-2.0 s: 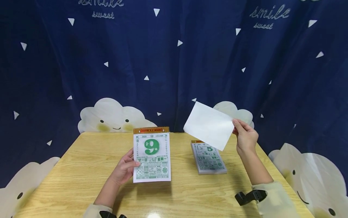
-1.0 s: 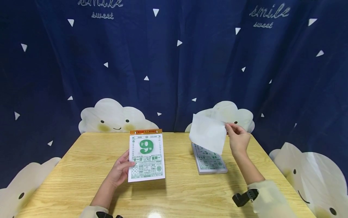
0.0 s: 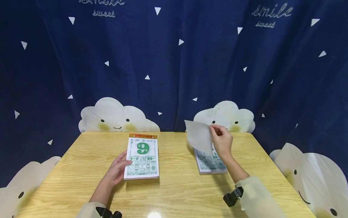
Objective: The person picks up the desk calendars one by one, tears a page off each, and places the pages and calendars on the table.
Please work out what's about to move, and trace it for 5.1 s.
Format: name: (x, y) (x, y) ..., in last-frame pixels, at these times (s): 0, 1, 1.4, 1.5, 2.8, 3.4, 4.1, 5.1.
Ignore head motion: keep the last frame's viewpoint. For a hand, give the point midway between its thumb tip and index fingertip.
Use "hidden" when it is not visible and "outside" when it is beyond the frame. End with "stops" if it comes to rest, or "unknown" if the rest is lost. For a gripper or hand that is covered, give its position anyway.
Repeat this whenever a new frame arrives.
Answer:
tear-off calendar with green 9: (142, 156) (144, 159) (143, 160) (143, 160) (143, 162) stops
red-printed calendar page: (199, 136) (176, 147) (167, 153) (166, 154) (174, 159) (174, 159) (175, 160) (175, 162)
left hand: (133, 155) (135, 158) (134, 158) (134, 158) (133, 158) (132, 161) stops
right hand: (212, 127) (184, 143) (177, 153) (176, 155) (168, 175) (165, 173) (164, 177) (164, 177)

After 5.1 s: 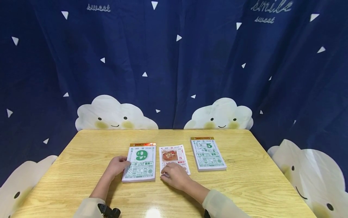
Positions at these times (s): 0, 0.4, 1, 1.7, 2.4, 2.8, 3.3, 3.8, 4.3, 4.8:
left hand: (130, 161) (128, 154) (146, 145) (178, 149) (195, 157) (197, 158) (201, 162) stops
right hand: (163, 175) (169, 167) (197, 148) (221, 148) (222, 155) (221, 157) (220, 157) stops

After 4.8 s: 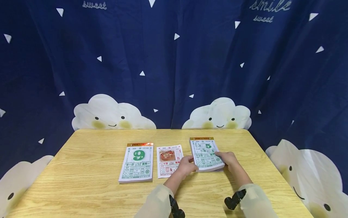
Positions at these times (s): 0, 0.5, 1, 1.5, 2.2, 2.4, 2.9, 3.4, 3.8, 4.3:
tear-off calendar with green 5, then 6: (206, 154) (207, 151) (207, 147) (206, 141) (199, 139) (197, 139) (194, 138) (189, 138) (187, 137) (186, 137)
left hand: (199, 163) (197, 157) (199, 150) (195, 141) (186, 137) (184, 137) (181, 136) (177, 137) (175, 137) (173, 136)
right hand: (218, 154) (218, 150) (218, 145) (217, 140) (212, 139) (211, 138) (208, 136) (197, 141) (187, 149) (177, 158)

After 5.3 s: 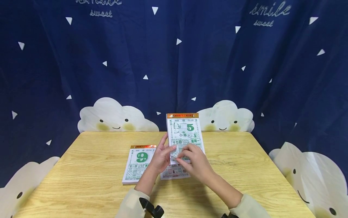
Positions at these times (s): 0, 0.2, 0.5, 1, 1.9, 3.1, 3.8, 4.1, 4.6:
tear-off calendar with green 5, then 6: (185, 138) (184, 138) (186, 138) (183, 139) (182, 140) (181, 148) (180, 147) stops
left hand: (174, 138) (174, 138) (174, 138) (177, 144) (174, 143) (172, 148) (170, 148) stops
right hand: (179, 160) (179, 157) (182, 152) (184, 148) (189, 143) (199, 136) (206, 133) (208, 132) (208, 131)

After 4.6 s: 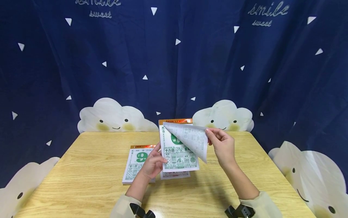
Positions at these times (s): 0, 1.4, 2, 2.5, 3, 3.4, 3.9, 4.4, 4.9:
calendar page with green 5: (191, 136) (194, 136) (196, 135) (197, 134) (198, 133) (199, 132) (199, 132) stops
right hand: (208, 131) (213, 128) (215, 127) (217, 126) (219, 125) (221, 126) (222, 125) (224, 125) (225, 125)

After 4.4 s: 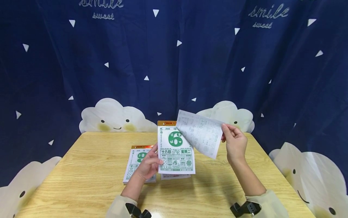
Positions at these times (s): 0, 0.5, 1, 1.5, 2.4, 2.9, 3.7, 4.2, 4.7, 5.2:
calendar page with green 5: (201, 132) (202, 132) (203, 131) (203, 130) (204, 130) (206, 130) stops
right hand: (224, 125) (225, 125) (226, 125) (228, 125) (229, 125) (230, 124) (232, 124) stops

